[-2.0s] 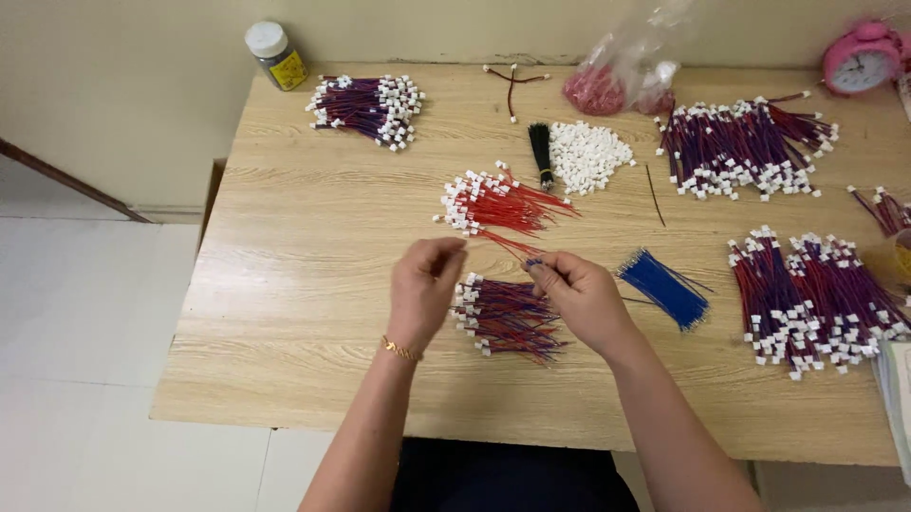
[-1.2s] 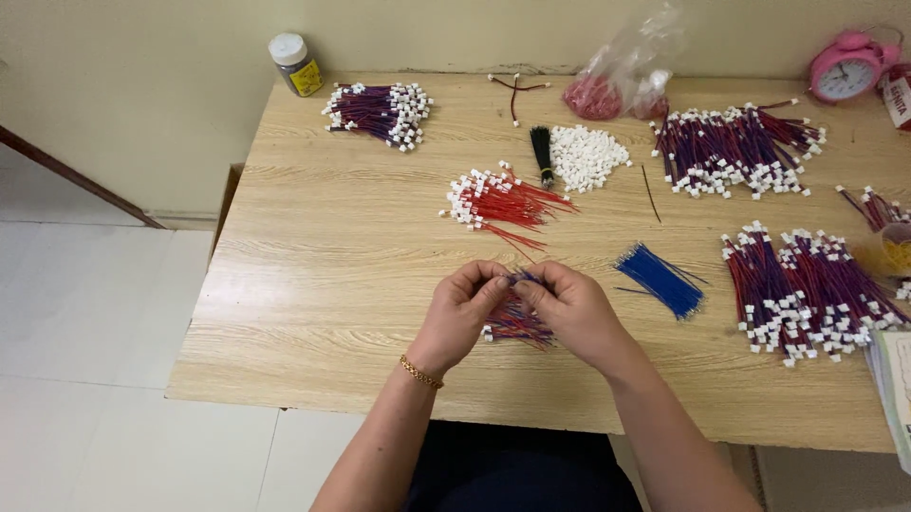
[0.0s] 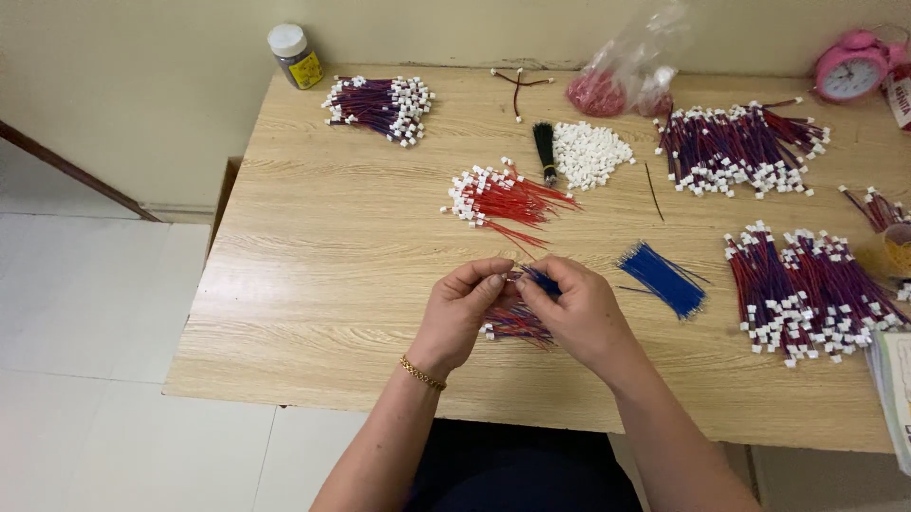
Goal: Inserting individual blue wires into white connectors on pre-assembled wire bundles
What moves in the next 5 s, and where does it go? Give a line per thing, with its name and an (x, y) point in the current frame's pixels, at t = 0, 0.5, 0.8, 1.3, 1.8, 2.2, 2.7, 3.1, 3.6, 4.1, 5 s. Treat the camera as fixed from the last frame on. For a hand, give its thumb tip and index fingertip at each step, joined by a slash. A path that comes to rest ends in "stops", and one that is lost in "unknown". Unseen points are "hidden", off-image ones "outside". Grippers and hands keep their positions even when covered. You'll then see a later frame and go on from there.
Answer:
small bunch of blue wires: (542, 280) (538, 278) (532, 279) (524, 276) (572, 226) (555, 237) (547, 254) (544, 268) (542, 279) (540, 279) (523, 268)
red wire with white connector: hidden hidden hidden hidden hidden (504, 230) (505, 246) (511, 266) (506, 279) (505, 280) (504, 266)
left hand: (500, 279)/(507, 265) (498, 280)/(503, 267) (495, 281)/(500, 268) (502, 281)/(505, 271) (471, 245)/(472, 240) (477, 229)/(472, 222) (486, 253)/(485, 241) (496, 274)/(499, 263) (495, 286)/(497, 270) (493, 285)/(496, 271) (496, 274)/(499, 263)
right hand: (520, 284)/(523, 279) (517, 281)/(521, 278) (510, 281)/(519, 279) (509, 275)/(512, 277) (565, 227)/(558, 228) (547, 235)/(541, 243) (523, 253)/(524, 253) (524, 269)/(524, 261) (519, 283)/(525, 277) (514, 282)/(521, 279) (506, 265)/(514, 266)

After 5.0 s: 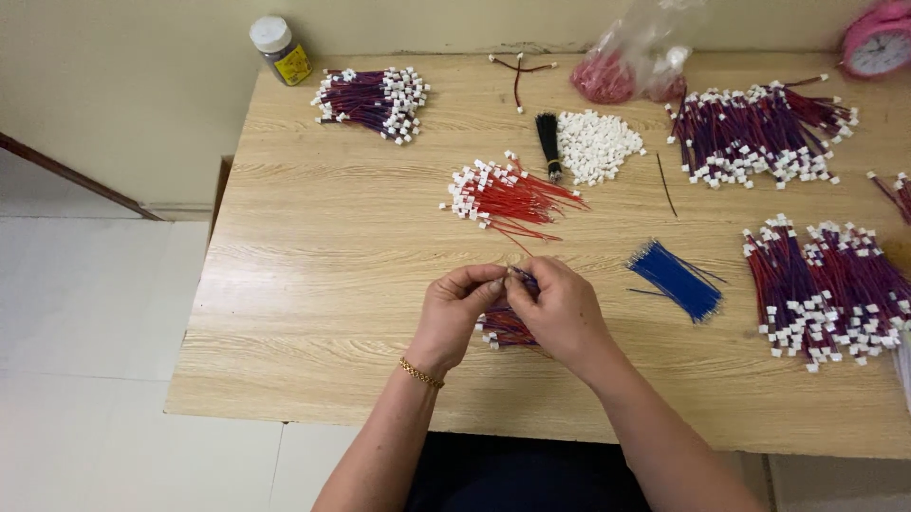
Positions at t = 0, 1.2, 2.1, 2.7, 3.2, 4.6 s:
small bunch of blue wires: (527, 282) (550, 246) (544, 293) (542, 291) (536, 291) (569, 228)
red wire with white connector: hidden (499, 222) (518, 284) (509, 278) (504, 289) hidden
left hand: (498, 284)/(501, 272) (466, 221)/(470, 204) (510, 288)/(511, 280) (500, 283)/(502, 279) (490, 282)/(501, 280) (476, 238)/(475, 228)
right hand: (508, 280)/(516, 279) (542, 246)/(532, 248) (527, 288)/(523, 283) (525, 292)/(525, 282) (519, 296)/(526, 291) (559, 233)/(547, 238)

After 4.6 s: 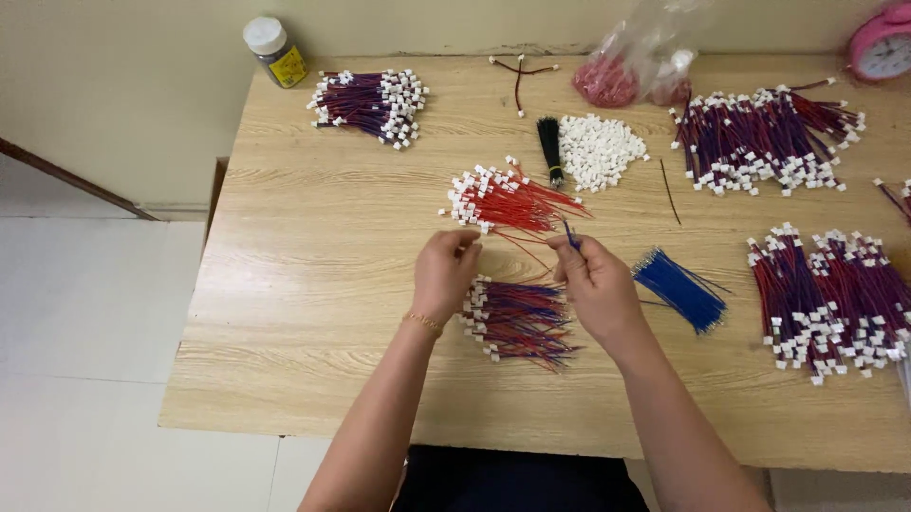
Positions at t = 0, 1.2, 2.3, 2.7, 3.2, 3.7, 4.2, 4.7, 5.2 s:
small bunch of blue wires: (574, 240) (551, 301) (549, 306) (550, 311) (548, 305) (542, 295) (538, 295) (532, 292) (525, 277)
red wire with white connector: (510, 239) (517, 290) (517, 299) (519, 303) (520, 297) (516, 288) (513, 287) (512, 287) (508, 279)
left hand: (478, 247)/(477, 236) (502, 289)/(508, 282) (503, 298)/(509, 287) (503, 301)/(509, 290) (508, 300)/(511, 286) (510, 292)/(512, 279) (503, 288)/(505, 276) (508, 292)/(511, 279) (502, 283)/(505, 271)
right hand: (564, 246)/(551, 250) (532, 303)/(529, 294) (530, 306)/(536, 300) (529, 311)/(533, 306) (528, 307)/(536, 303) (523, 297)/(531, 296) (518, 296)/(525, 293) (516, 293)/(521, 290) (515, 282)/(521, 280)

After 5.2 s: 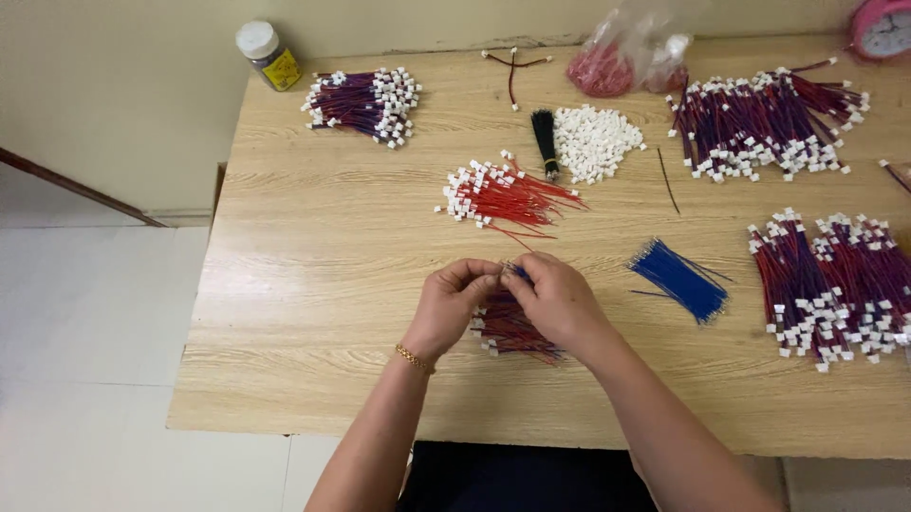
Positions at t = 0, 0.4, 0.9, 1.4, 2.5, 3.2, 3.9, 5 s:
small bunch of blue wires: (520, 273) (572, 222) (549, 251) (539, 281) (534, 301) (534, 300) (526, 283) (556, 249)
red wire with white connector: (522, 233) (522, 233) (503, 231) (511, 278) (502, 295) (505, 293) (503, 279) hidden
left hand: (497, 279)/(500, 267) (474, 241)/(475, 234) (481, 235)/(476, 229) (501, 279)/(502, 269) (484, 286)/(494, 279) (488, 287)/(498, 279) (495, 279)/(499, 272) (492, 228)/(490, 222)
right hand: (509, 278)/(515, 277) (561, 220)/(558, 225) (537, 249)/(532, 250) (521, 281)/(517, 283) (514, 304)/(514, 296) (513, 301)/(518, 298) (509, 281)/(516, 279) (540, 245)/(537, 245)

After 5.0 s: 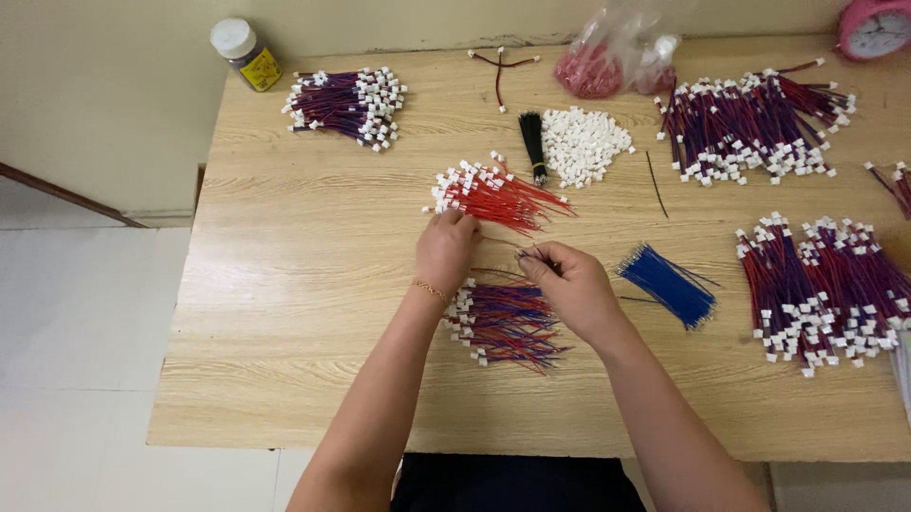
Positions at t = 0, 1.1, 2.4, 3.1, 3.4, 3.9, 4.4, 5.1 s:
small bunch of blue wires: (541, 260) (524, 296) (511, 292) (545, 251) (538, 259) (528, 258) (531, 263) (540, 293)
red wire with white connector: (500, 242) (492, 295) (489, 292) hidden hidden hidden hidden hidden
red wire with white connector: hidden hidden hidden (495, 226) (495, 227) (495, 228) (490, 232) (498, 280)
left hand: (478, 235)/(475, 228) (480, 295)/(486, 283) (488, 293)/(490, 279) (461, 219)/(458, 205) (462, 222)/(457, 213) (461, 219)/(461, 210) (459, 223)/(459, 216) (479, 275)/(485, 261)
right hand: (525, 256)/(522, 256) (502, 301)/(508, 296) (495, 296)/(501, 295) (533, 252)/(532, 259) (521, 257)/(521, 263) (524, 256)/(516, 256) (523, 268)/(519, 257) (517, 291)/(515, 291)

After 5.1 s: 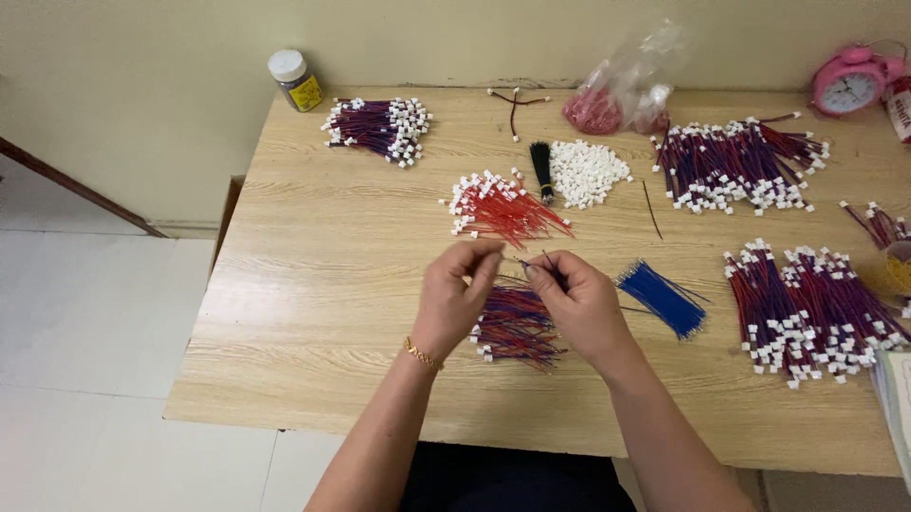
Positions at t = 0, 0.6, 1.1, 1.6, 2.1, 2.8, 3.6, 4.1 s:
small bunch of blue wires: (549, 272) (547, 287) (549, 295) (544, 297) (539, 296) (555, 250) (531, 265) (540, 288)
red wire with white connector: (512, 260) (518, 284) (512, 288) (515, 291) (519, 290) hidden hidden hidden
red wire with white connector: hidden hidden hidden hidden hidden (494, 234) (508, 256) (516, 285)
left hand: (497, 254)/(502, 243) (508, 285)/(513, 280) (500, 287)/(507, 277) (501, 287)/(509, 278) (513, 291)/(519, 281) (468, 228)/(463, 217) (496, 259)/(498, 250) (509, 282)/(512, 275)
right hand: (529, 268)/(527, 271) (524, 288)/(521, 285) (528, 294)/(530, 292) (526, 298)/(530, 295) (527, 297)/(529, 292) (552, 254)/(551, 260) (533, 268)/(528, 270) (526, 293)/(527, 284)

